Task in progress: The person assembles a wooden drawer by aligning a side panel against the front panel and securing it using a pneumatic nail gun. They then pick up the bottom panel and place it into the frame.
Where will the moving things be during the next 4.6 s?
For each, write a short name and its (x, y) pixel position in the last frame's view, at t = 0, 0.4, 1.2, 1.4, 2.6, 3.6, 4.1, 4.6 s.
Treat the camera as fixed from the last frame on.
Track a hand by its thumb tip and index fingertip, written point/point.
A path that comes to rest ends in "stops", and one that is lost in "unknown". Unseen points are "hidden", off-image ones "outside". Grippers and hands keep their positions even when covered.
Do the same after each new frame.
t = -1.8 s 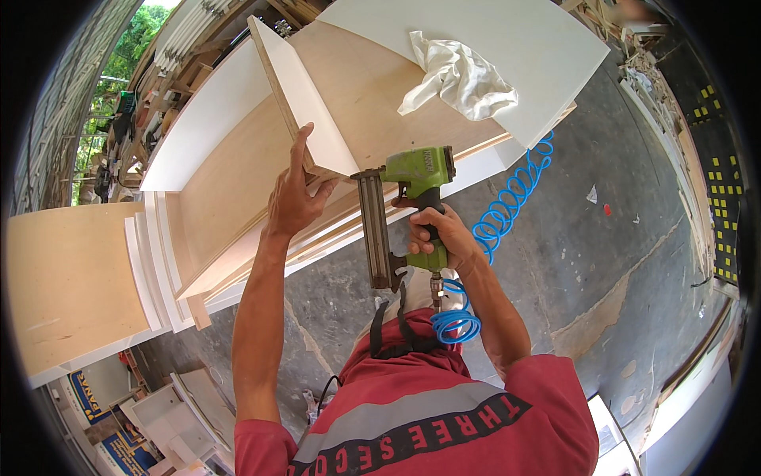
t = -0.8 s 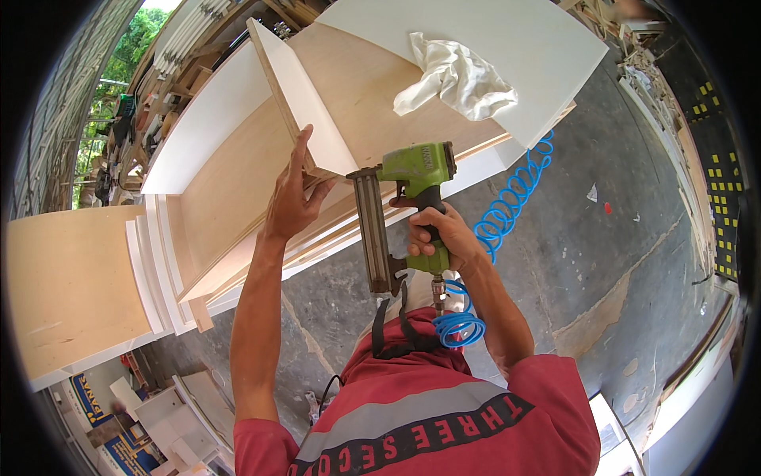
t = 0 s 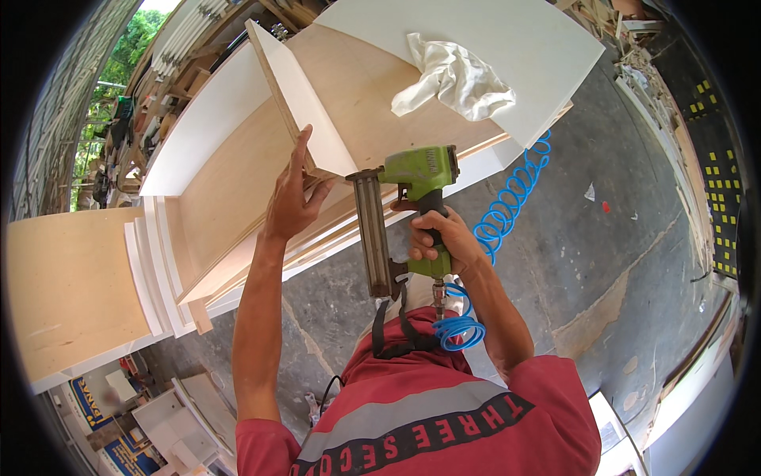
green pneumatic nail gun: (417, 189) (413, 186) (412, 186) (417, 184) (410, 183) (481, 32) (486, 54) (476, 34)
L-shaped plywood drawer frame: (301, 106) (300, 107) (298, 104) (300, 103) (298, 103) (311, 98) (310, 100) (326, 114)
left hand: (329, 179)/(306, 127) (324, 178)/(304, 128) (323, 177)/(301, 130) (321, 178)/(304, 129) (315, 169)/(303, 133) (343, 187)/(298, 144) (274, 229)/(269, 263) (296, 201)/(292, 237)
right hand: (417, 219)/(397, 208) (414, 219)/(392, 206) (411, 218)/(392, 206) (415, 218)/(394, 205) (410, 217)/(391, 206) (490, 46)/(479, 51) (497, 55)/(507, 61) (240, 66)/(228, 47)

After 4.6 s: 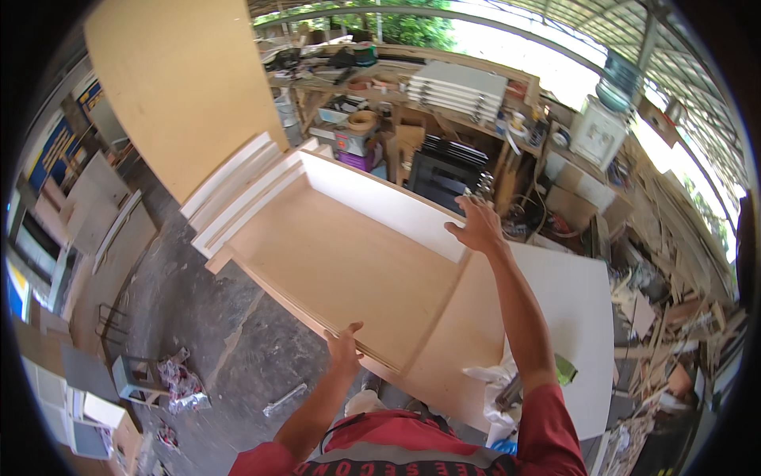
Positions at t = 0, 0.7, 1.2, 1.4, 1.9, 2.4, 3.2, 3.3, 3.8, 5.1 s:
L-shaped plywood drawer frame: (438, 309) (428, 346) (365, 357) (368, 344) (365, 347) (373, 348) (388, 349) (394, 352) (396, 355) (400, 350)
plywood drawer side panel: (383, 202) (412, 187) (473, 228) (467, 239) (463, 264) (468, 265) (466, 268) (464, 265) (466, 270) (462, 271)
left hand: (362, 328)/(330, 328) (331, 317)/(319, 287) (286, 276)/(296, 264) (285, 266)/(293, 256) (293, 233)/(287, 215) (462, 332)/(481, 334) (444, 344)/(455, 348) stops
right hand: (450, 226)/(462, 201) (466, 220)/(478, 210) (484, 262)/(493, 261) (473, 276)/(486, 277) (463, 303)/(475, 310) (444, 372)/(465, 365) (402, 356)/(440, 355) (405, 356)/(445, 358) (415, 327)/(450, 348) (408, 353)/(441, 356)

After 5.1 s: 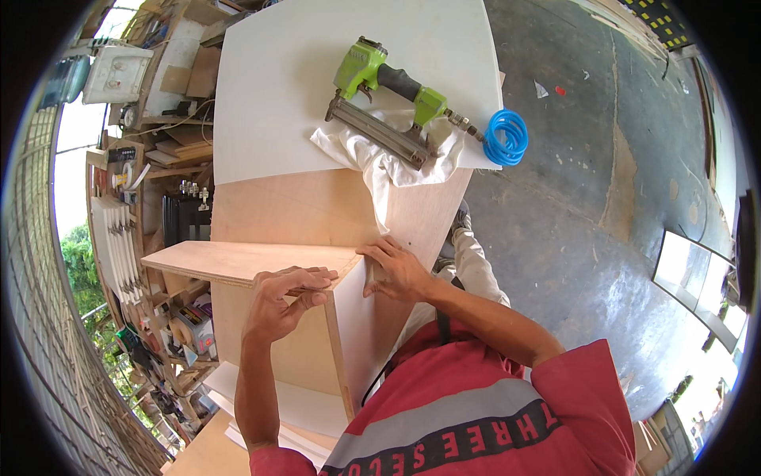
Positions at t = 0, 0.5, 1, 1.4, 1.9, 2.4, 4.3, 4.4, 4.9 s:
green pneumatic nail gun: (380, 89) (380, 89) (380, 89) (380, 89) (380, 89) (383, 83) (422, 281) stops
L-shaped plywood drawer frame: (353, 333) (352, 331) (355, 333) (355, 335) (352, 350) (352, 356) (357, 347) stops
right hand: (364, 294)/(360, 250) (365, 290)/(361, 249) (366, 287)/(363, 249) (367, 286)/(363, 247) (409, 124)/(419, 105) (419, 104)/(427, 88) (440, 323)/(411, 308) stops

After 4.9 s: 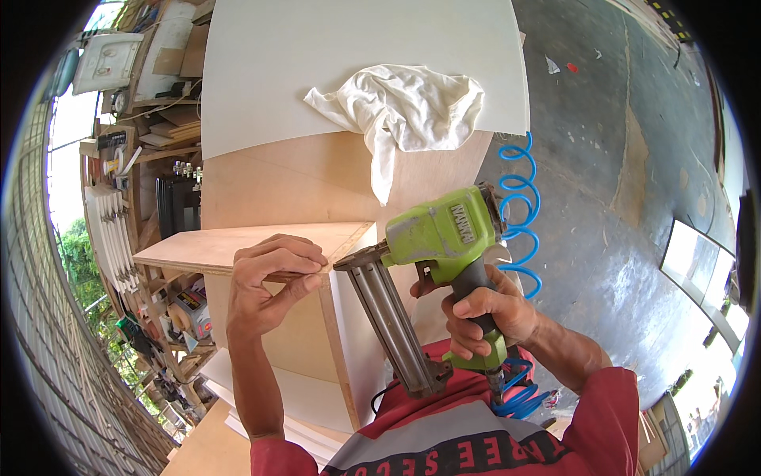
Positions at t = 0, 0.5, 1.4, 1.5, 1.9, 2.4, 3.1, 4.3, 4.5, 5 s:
green pneumatic nail gun: (438, 256) (437, 256) (459, 236) (458, 228) (449, 229) (442, 231) stops
L-shaped plywood drawer frame: (357, 337) (356, 339) (360, 319) (359, 315) stops
plywood drawer side panel: (238, 246) (237, 247) (250, 245) (252, 243) (259, 238) stops
left hand: (321, 277)/(317, 269) (324, 278)/(300, 228) (307, 296)/(332, 246) (303, 295)/(334, 244) (294, 290)/(338, 239) (290, 292)/(338, 239) (290, 293)/(334, 243) (303, 292)/(334, 243) (302, 293)/(335, 243) (296, 293)/(336, 243)
right hand: (460, 307)/(421, 294) (455, 310)/(422, 298) (465, 278)/(438, 265) (461, 268)/(447, 261) (446, 265)/(437, 260) (439, 270)/(424, 260) (438, 270)/(429, 257) (437, 273)/(434, 254) (437, 272)/(435, 253) (442, 268)/(429, 257)

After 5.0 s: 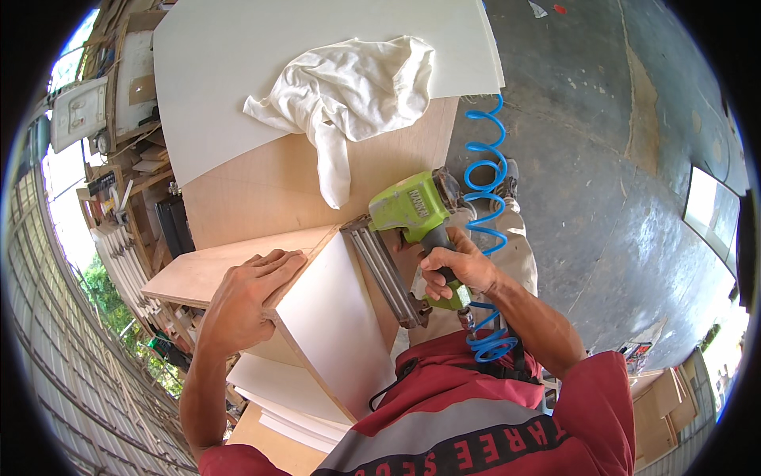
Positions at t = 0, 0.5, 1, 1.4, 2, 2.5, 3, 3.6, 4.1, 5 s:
green pneumatic nail gun: (411, 221) (410, 220) (413, 219) (411, 221) (411, 219) (412, 222) (409, 224) (412, 226) (408, 235) (405, 239)
L-shaped plywood drawer frame: (333, 321) (332, 321) (335, 325) (335, 325) (334, 326) (333, 328) (335, 328) (334, 328) (336, 332) (334, 337)
plywood drawer side panel: (230, 264) (230, 264) (226, 265) (227, 265) (229, 264) (227, 264) (228, 264) (227, 264) (225, 266) (211, 277)
left hand: (273, 311)/(301, 256) (276, 309)/(301, 256) (280, 307)/(297, 261) (281, 307)/(295, 262) (283, 308)/(295, 264) (283, 301)/(290, 267) (281, 302)/(290, 269) (282, 299)/(289, 269) (285, 299)/(291, 281) (286, 325)/(281, 256)
right hand: (424, 261)/(411, 249) (422, 262)/(406, 251) (429, 259)/(417, 247) (429, 262)/(407, 255) (428, 262)/(407, 254) (430, 269)/(407, 260) (427, 270)/(407, 262) (429, 277)/(406, 267) (428, 288)/(400, 276) (428, 294)/(399, 283)

